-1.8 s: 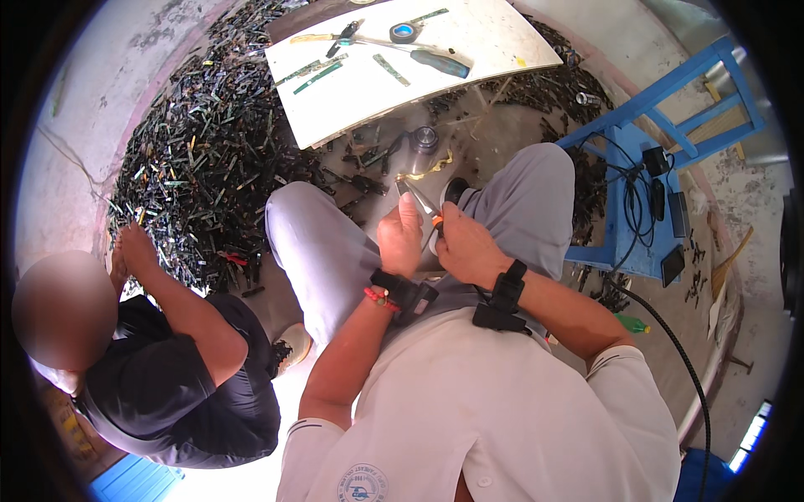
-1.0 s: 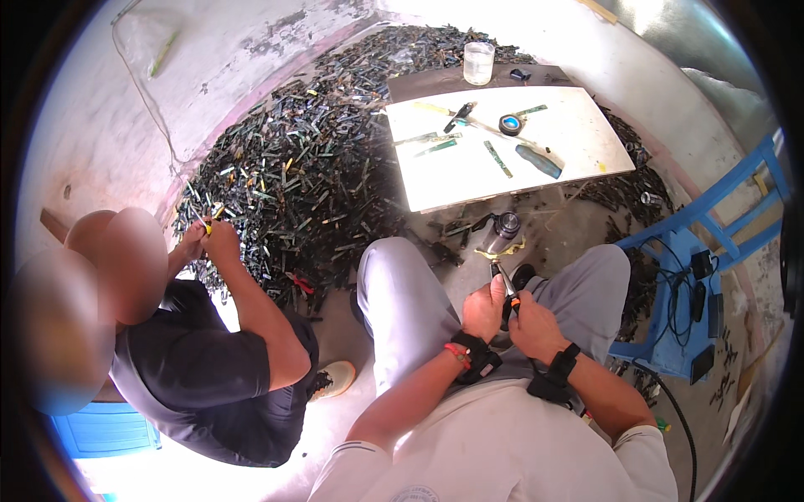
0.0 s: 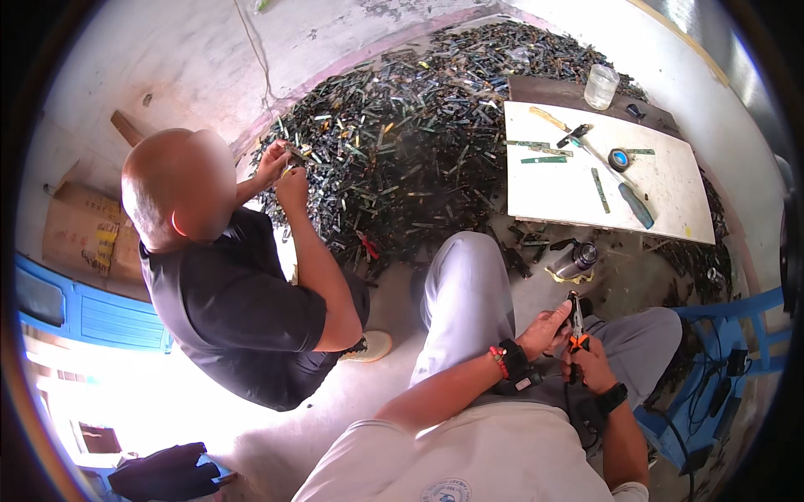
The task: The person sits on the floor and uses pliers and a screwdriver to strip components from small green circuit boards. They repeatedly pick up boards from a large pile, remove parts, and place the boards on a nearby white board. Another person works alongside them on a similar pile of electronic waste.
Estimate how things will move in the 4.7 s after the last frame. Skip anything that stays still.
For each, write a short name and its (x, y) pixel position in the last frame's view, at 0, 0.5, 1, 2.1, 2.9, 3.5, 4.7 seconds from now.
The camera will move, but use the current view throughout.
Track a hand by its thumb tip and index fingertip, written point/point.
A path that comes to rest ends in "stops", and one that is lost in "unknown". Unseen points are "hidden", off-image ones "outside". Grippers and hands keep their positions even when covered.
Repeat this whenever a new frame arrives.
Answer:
orange and black needle-nose pliers: (578, 339) (584, 337) (584, 354) (574, 333) (575, 335) (575, 335) (566, 361)
left hand: (566, 302)/(561, 332) (559, 292)/(557, 321) (554, 286)/(550, 321) (567, 298)/(555, 326) (566, 306)/(554, 329) (567, 303)/(557, 334) (549, 292)/(538, 317)
right hand: (573, 354)/(570, 349) (581, 357)/(562, 350) (580, 372)/(565, 347) (570, 354)/(578, 341) (571, 357)/(579, 347) (573, 353)/(582, 340) (559, 381)/(558, 376)

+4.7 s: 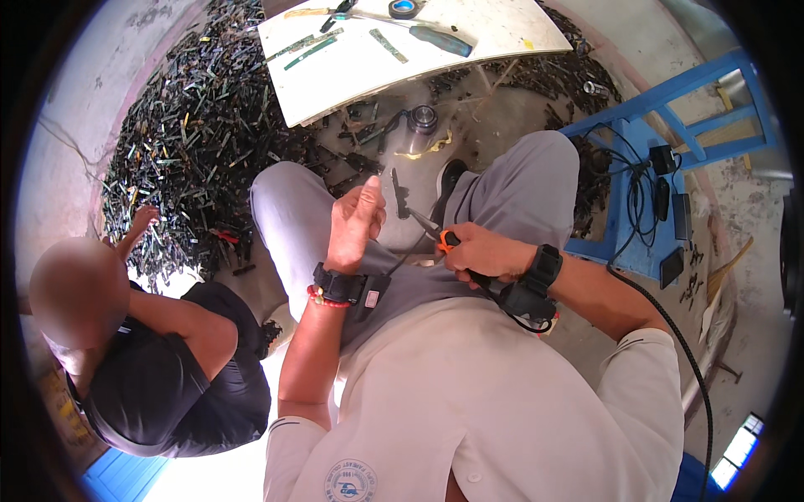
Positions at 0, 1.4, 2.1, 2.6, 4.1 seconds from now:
orange and black needle-nose pliers: (445, 238) (445, 238) (430, 241) (432, 241) (426, 167)
narrow green circuit board strip: (397, 195) (365, 206) (363, 211) (374, 207) (380, 206)
left hand: (373, 180)/(382, 210) (349, 179)/(376, 210) (350, 181)/(373, 210) (358, 180)/(387, 211) (362, 184)/(387, 222)
right hand: (450, 263)/(447, 258) (458, 266)/(432, 236) (445, 260)/(428, 224) (454, 246)/(440, 226) (406, 182)/(405, 173)

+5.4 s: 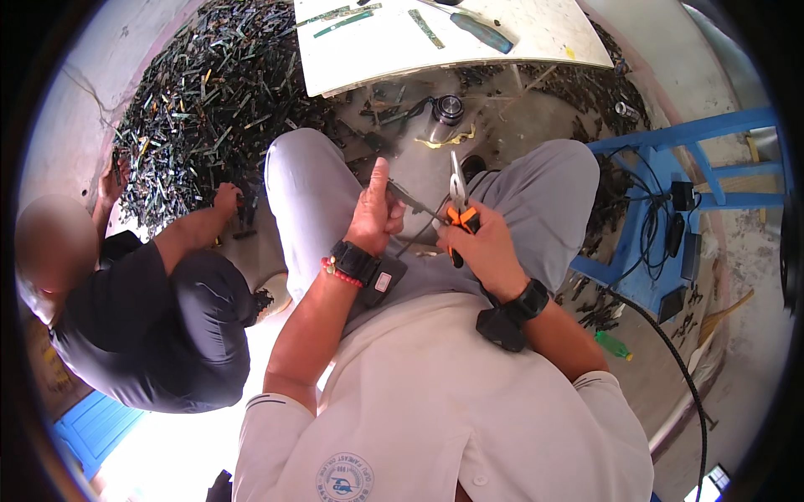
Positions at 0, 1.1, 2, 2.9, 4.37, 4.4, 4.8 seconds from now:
orange and black needle-nose pliers: (462, 215) (442, 209) (445, 210) (447, 208) stops
narrow green circuit board strip: (408, 198) (415, 188) (418, 185) (416, 185) (408, 190) stops
left hand: (379, 160)/(394, 203) (416, 175)/(418, 202) (412, 175)/(422, 203) (409, 174)/(425, 197) (391, 167)/(419, 190) stops
right hand: (444, 224)/(447, 219) (430, 208)/(421, 217) (427, 208)/(418, 213) (432, 204)/(418, 208) (429, 209)/(430, 203) (432, 208)/(431, 201) (429, 220)/(429, 207)

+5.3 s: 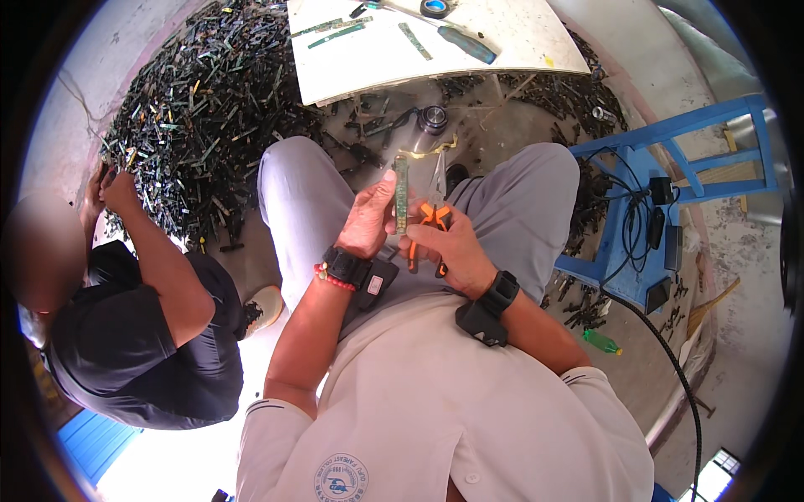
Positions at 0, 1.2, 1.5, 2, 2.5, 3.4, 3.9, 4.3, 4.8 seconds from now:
orange and black needle-nose pliers: (436, 213) (428, 250) (444, 238) (440, 252) (441, 251) (443, 254) (460, 261) (447, 261) (429, 260)
narrow green circuit board strip: (402, 195) (386, 195) (379, 192) (380, 190) (380, 191) (382, 192) (389, 206) stops
left hand: (389, 172)/(410, 196) (370, 165)/(388, 188) (361, 162)/(382, 183) (361, 160)/(384, 184) (362, 161)/(385, 184) (363, 162)/(385, 184) (379, 165)/(388, 196) (386, 168)/(388, 205) (391, 172)/(389, 210)
right hand: (414, 226)/(411, 212) (428, 280)/(410, 258) (455, 273)/(432, 255) (462, 281)/(451, 274) (460, 279)/(457, 274) (453, 278)/(450, 276) (463, 284)/(467, 286) (448, 283)/(452, 287) (435, 283)/(433, 283)

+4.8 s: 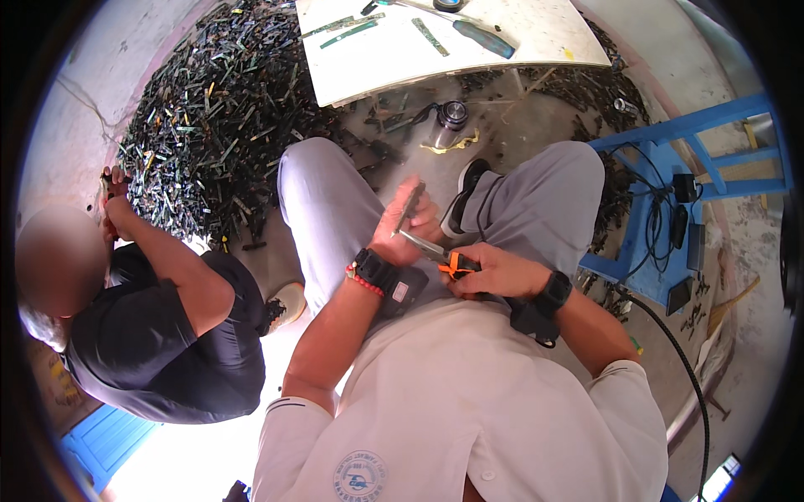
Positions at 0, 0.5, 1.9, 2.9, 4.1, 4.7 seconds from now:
orange and black needle-nose pliers: (450, 261) (463, 261) (451, 256) (465, 261) (471, 244) (470, 255)
left hand: (411, 172)/(409, 210) (388, 168)/(396, 205) (403, 172)/(403, 209) (399, 172)/(406, 203) (385, 170)/(398, 197) (390, 168)/(408, 197)
right hand: (456, 285)/(454, 285) (473, 291)/(462, 285) (463, 278)/(455, 277) (481, 286)/(476, 277) (481, 265)/(482, 256) (478, 280)/(480, 276)

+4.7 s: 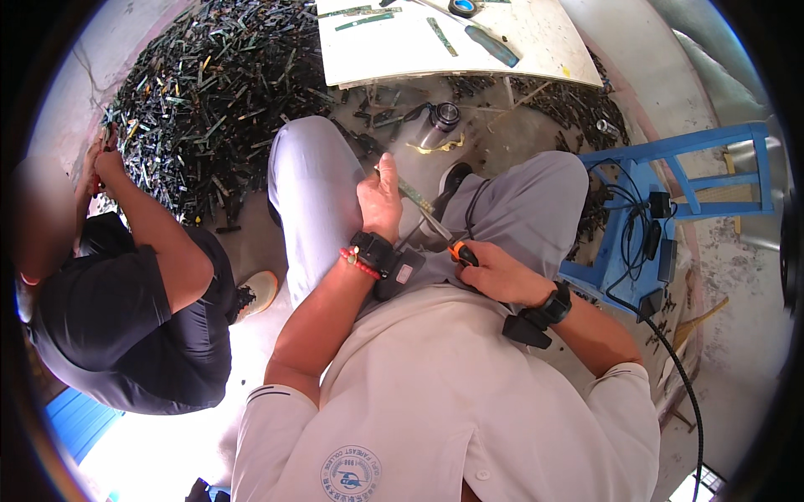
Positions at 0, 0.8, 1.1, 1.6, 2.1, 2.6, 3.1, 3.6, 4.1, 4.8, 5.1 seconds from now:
orange and black needle-nose pliers: (457, 248) (461, 244) (466, 235) (464, 216) (458, 242) (452, 257) (501, 169) (546, 61) (531, 41) (526, 29) (531, 38)
narrow green circuit board strip: (408, 191) (404, 186) (405, 187) (398, 186) (404, 189) (398, 191) (397, 193) (392, 199) (396, 202) (399, 199) (398, 195)
right hand: (465, 273)/(466, 269) (466, 269)/(462, 267) (475, 255)/(479, 245) (477, 227)/(479, 217) (466, 265)/(465, 257) (466, 275)/(463, 262) (497, 185)/(494, 189) (537, 66)/(551, 64) (523, 45)/(536, 43) (504, 41)/(518, 33) (486, 51)/(500, 48)

